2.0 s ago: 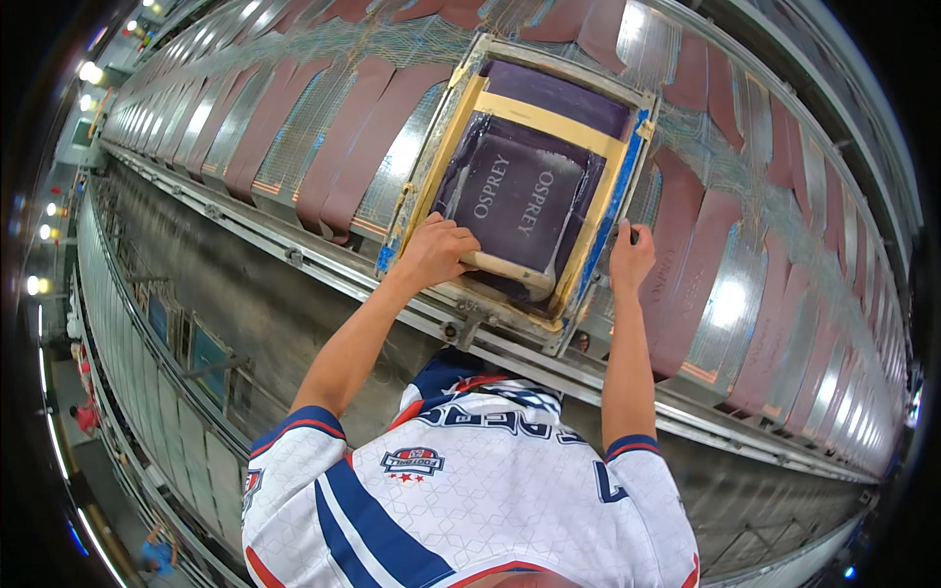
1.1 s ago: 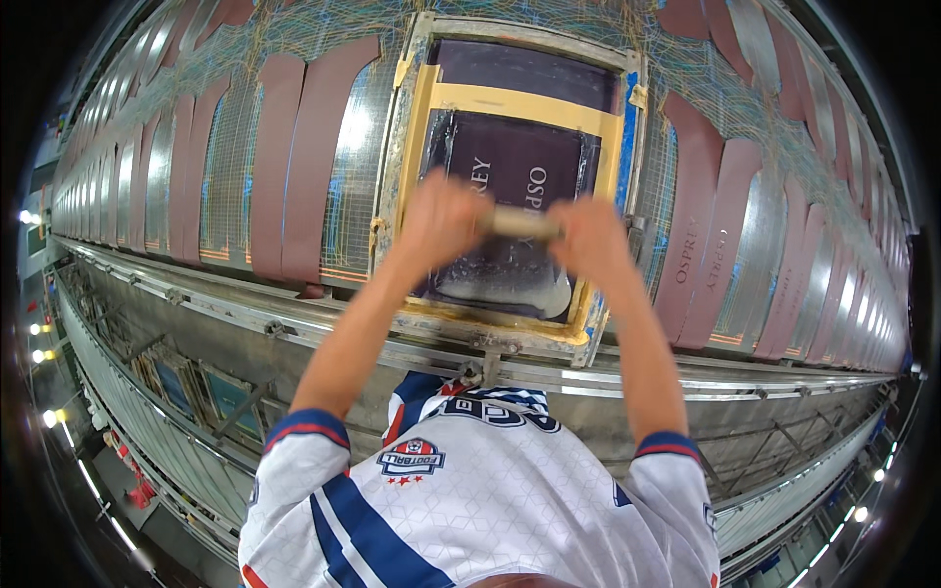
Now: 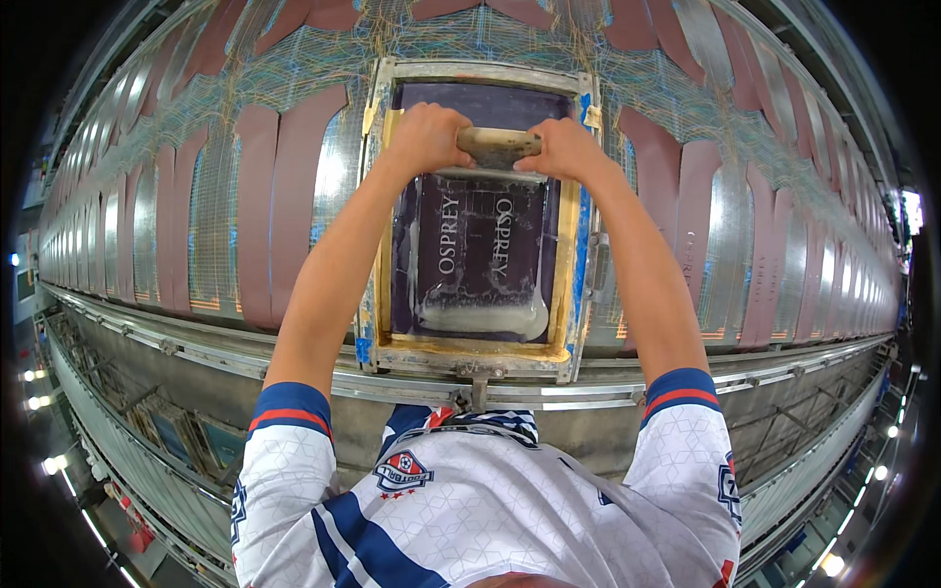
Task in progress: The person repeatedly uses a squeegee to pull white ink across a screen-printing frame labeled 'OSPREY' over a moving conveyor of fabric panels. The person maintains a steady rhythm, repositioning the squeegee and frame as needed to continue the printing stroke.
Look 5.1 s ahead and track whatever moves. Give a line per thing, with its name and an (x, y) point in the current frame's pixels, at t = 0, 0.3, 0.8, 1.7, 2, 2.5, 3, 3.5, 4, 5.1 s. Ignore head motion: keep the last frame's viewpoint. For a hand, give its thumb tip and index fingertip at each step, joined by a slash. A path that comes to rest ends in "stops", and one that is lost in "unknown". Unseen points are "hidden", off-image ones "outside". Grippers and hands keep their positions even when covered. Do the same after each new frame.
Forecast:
wooden-handled squeegee: (493, 143) (491, 218) (477, 372) (508, 379) (521, 349) (509, 201) (485, 275) (491, 164) (472, 303) (484, 260)
OSPREY screen-printing frame: (479, 220) (479, 220) (474, 238) (492, 235) (497, 219) (479, 223) stops
left hand: (469, 164)/(462, 135) (467, 241)/(456, 219) (443, 372)/(439, 365) (459, 388)/(476, 376) (488, 358)/(495, 349) (468, 217)/(453, 201) (455, 281)/(448, 271) (462, 190)/(451, 165) (447, 317)/(437, 304) (454, 271)/(445, 256)
right hand: (520, 165)/(534, 148) (514, 245)/(524, 224) (602, 240)/(612, 243) (634, 261)/(633, 261) (638, 249)/(636, 254) (571, 196)/(578, 183) (521, 294)/(524, 275) (521, 194)/(528, 169) (505, 322)/(509, 301) (508, 283)/(517, 264)

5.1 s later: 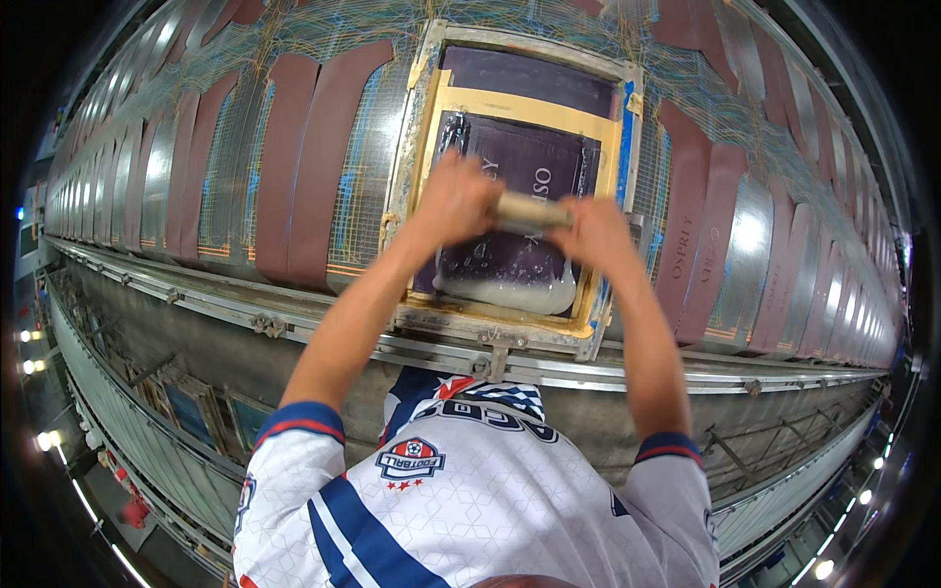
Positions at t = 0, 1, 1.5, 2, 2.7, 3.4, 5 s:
wooden-handled squeegee: (526, 212) (519, 149) (535, 343) (550, 313) (588, 287) (435, 234) (522, 224)
OSPREY screen-printing frame: (515, 188) (494, 182) (522, 185) (517, 175) (509, 185) stops
left hand: (495, 220)/(488, 203) (491, 163)/(481, 146) (481, 349)/(504, 334) (521, 326)/(531, 308) (589, 262)/(599, 271) (437, 278)/(413, 267) (489, 234)/(488, 219)
right hand: (548, 238)/(558, 220) (641, 209)/(644, 218) (673, 249)/(673, 244) (672, 224)/(668, 228) (650, 346)/(656, 337) (643, 361)/(646, 353) (560, 245)/(561, 227)

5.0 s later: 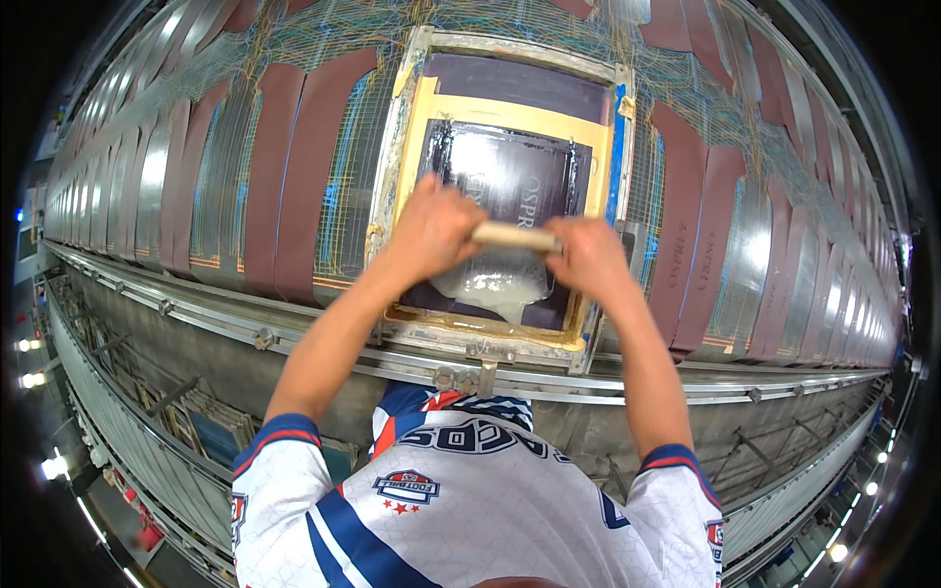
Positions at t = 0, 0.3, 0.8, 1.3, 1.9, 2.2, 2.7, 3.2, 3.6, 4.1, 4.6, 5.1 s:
wooden-handled squeegee: (509, 237) (532, 107) (490, 295) (500, 233) (530, 111) (492, 273) (513, 215) (536, 100) (490, 298) (491, 348) (514, 251) (503, 295)
left hand: (474, 247)/(473, 231) (507, 125)/(495, 104) (455, 293)/(462, 276) (465, 240)/(460, 226) (503, 125)/(499, 102) (460, 276)/(461, 259) (476, 226)/(473, 207) (509, 118)/(506, 92) (463, 302)/(466, 282) (454, 356)/(460, 342) (481, 262)/(483, 245) (460, 295)/(474, 283)
right hand: (548, 258)/(549, 239) (560, 136)/(571, 122) (531, 305)/(529, 284) (536, 256)/(539, 239) (555, 140)/(567, 129) (531, 288)/(534, 272) (547, 239)/(550, 218) (562, 132)/(573, 118) (524, 314)/(531, 290) (640, 229)/(641, 232) (659, 226)/(654, 234) (650, 229)/(649, 235)

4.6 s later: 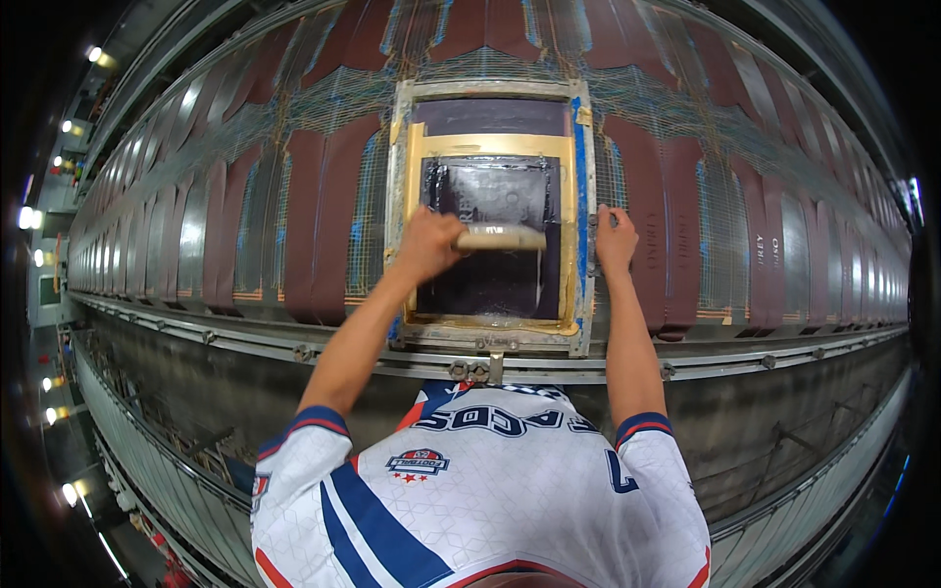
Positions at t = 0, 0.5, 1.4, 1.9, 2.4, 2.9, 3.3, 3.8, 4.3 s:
wooden-handled squeegee: (488, 238) (485, 272) (501, 293) (490, 169) (489, 214) (491, 181) (494, 146) (485, 277) (496, 140)
left hand: (467, 250)/(465, 236) (454, 277)/(462, 264) (486, 305)/(482, 294) (472, 186)/(469, 170) (469, 229)/(466, 211) (470, 192)/(468, 176) (481, 161)/(474, 143) (468, 285)/(467, 269) (481, 154)/(477, 135)
right hand: (604, 205)/(606, 215) (596, 208)/(600, 215) (596, 210)/(598, 214) (532, 164)/(541, 157) (518, 228)/(520, 215) (517, 195)/(523, 184) (518, 162)/(525, 152) (513, 283)/(515, 270) (520, 159)/(528, 149)

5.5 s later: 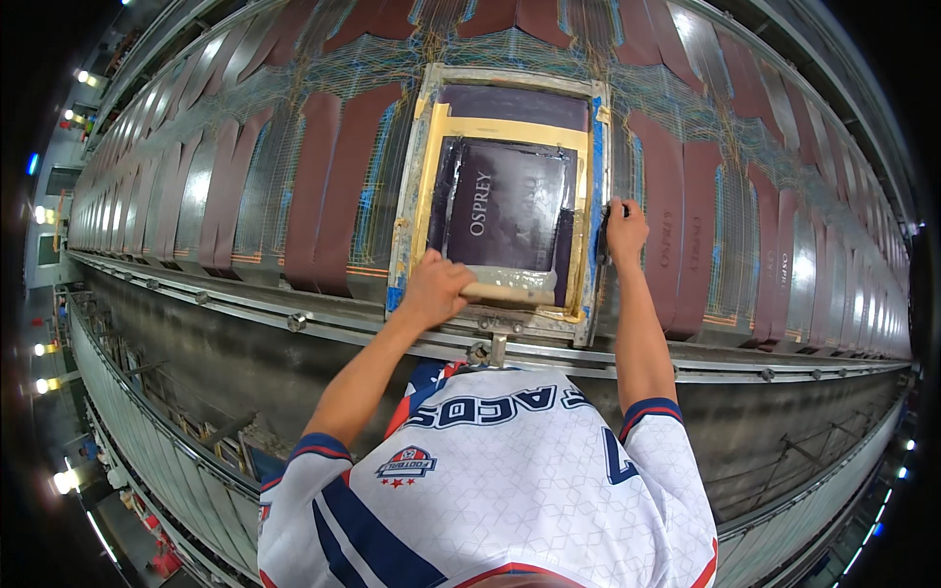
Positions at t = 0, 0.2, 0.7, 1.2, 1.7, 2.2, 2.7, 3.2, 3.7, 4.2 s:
wooden-handled squeegee: (497, 293) (519, 192) (564, 284) (473, 261) (492, 200) (502, 152) (499, 186) (502, 136) (490, 251) (503, 120)
OSPREY screen-printing frame: (501, 203) (514, 196) (556, 198) (478, 185) (490, 198) stops
left hand: (468, 300)/(471, 282) (494, 205)/(488, 190) (526, 287)/(541, 273) (449, 272)/(451, 257) (462, 214)/(462, 194) (484, 169)/(477, 151) (476, 203)/(471, 183) (486, 156)/(477, 138) (469, 263)/(465, 241) (487, 137)/(479, 120)
right hand: (613, 200)/(618, 208) (624, 197)/(627, 206) (668, 197)/(668, 204) (597, 183)/(599, 192) (591, 179)/(602, 180) (534, 176)/(541, 165) (530, 205)/(536, 193) (530, 160)/(541, 145) (523, 264)/(530, 251) (532, 140)/(539, 127)

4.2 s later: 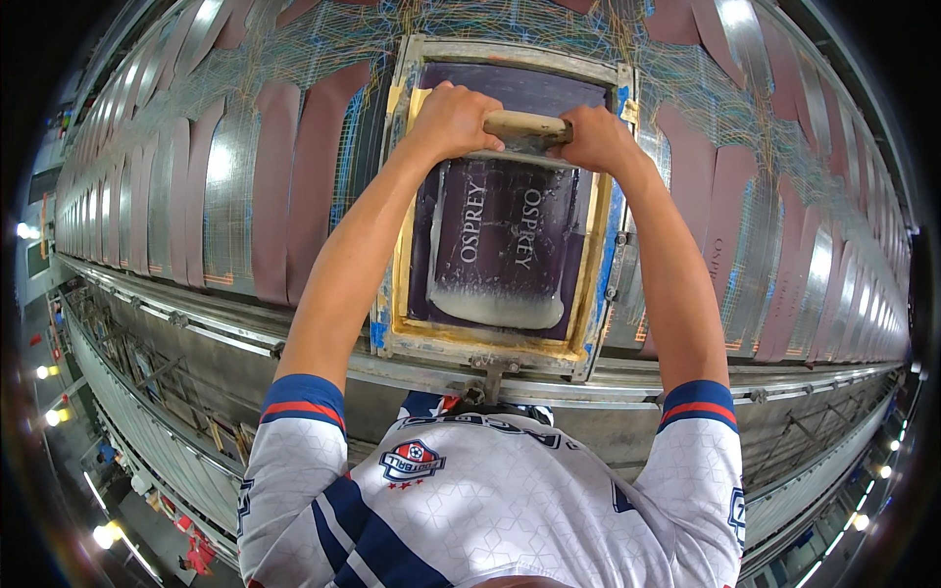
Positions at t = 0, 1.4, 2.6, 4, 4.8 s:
wooden-handled squeegee: (520, 128) (508, 159) (439, 275) (437, 159) (494, 245)
OSPREY screen-printing frame: (504, 206) (498, 217) (447, 238) (463, 361) (463, 361)
left hand: (501, 151)/(490, 126) (485, 176)/(477, 156) (418, 289)/(409, 269) (425, 184)/(416, 160) (469, 265)/(461, 239)
right hand: (555, 156)/(563, 137) (634, 219)/(633, 228) (571, 208)/(574, 208) (480, 189)/(495, 167) (529, 269)/(533, 248)

